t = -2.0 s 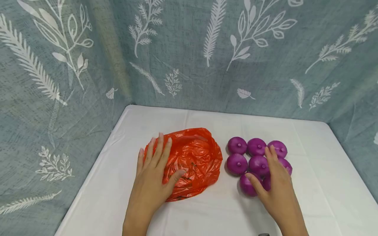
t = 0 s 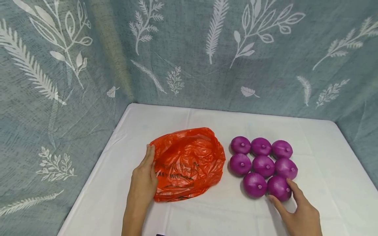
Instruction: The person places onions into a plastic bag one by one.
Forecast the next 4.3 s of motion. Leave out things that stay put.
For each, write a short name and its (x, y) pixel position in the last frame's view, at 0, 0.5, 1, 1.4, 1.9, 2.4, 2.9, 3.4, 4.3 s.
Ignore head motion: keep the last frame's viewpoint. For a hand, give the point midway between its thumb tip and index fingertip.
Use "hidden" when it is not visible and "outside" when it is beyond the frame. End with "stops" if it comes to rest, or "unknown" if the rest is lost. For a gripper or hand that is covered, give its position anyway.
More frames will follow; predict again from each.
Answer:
purple onion: (279, 188) (273, 174) (248, 150) (225, 142) (201, 142) (183, 148) (177, 153) (172, 153) (170, 152)
right hand: (269, 184) (262, 171) (238, 151) (219, 145) (194, 142) (175, 148) (168, 152) (163, 151) (159, 151)

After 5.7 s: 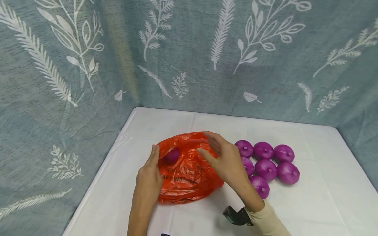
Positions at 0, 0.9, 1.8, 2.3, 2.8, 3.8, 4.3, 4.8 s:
purple onion: (260, 187) (260, 187) (260, 187) (260, 187) (260, 187) (260, 187) (261, 188) (257, 179)
right hand: (193, 140) (256, 144) (262, 174) (254, 182) (251, 183) (250, 183) (250, 184) (247, 176)

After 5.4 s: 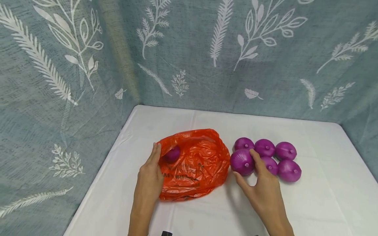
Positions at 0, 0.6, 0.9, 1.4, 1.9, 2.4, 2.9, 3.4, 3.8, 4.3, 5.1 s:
purple onion: (242, 162) (227, 155) (218, 150) (205, 147) (199, 148) (194, 149) (191, 151) stops
right hand: (233, 161) (219, 154) (210, 149) (196, 146) (190, 147) (185, 148) stops

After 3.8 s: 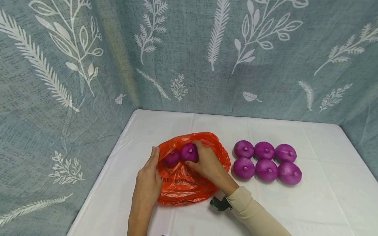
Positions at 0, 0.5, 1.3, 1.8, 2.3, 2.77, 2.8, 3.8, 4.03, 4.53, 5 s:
right hand: (182, 151) (181, 151) (184, 150) (194, 141) (220, 128) (253, 126) (255, 127) (297, 150) (296, 155) (288, 164) (284, 168)

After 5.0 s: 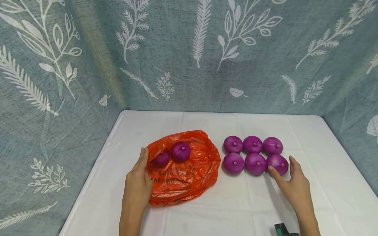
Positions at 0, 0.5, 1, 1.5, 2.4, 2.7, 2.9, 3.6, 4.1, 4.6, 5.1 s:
purple onion: (277, 165) (277, 165) (277, 164) (279, 164) (264, 146) (257, 142) (249, 138) (219, 137) (207, 143) (200, 147) (199, 149)
right hand: (271, 161) (269, 162) (269, 162) (271, 161) (254, 145) (248, 140) (240, 137) (211, 137) (198, 142) (192, 145) (191, 147)

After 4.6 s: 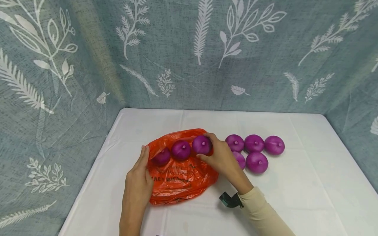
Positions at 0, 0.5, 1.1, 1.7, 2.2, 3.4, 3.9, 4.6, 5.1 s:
right hand: (193, 144) (192, 146) (191, 146) (193, 144) (203, 134) (261, 124) (271, 131) (270, 137) (268, 139)

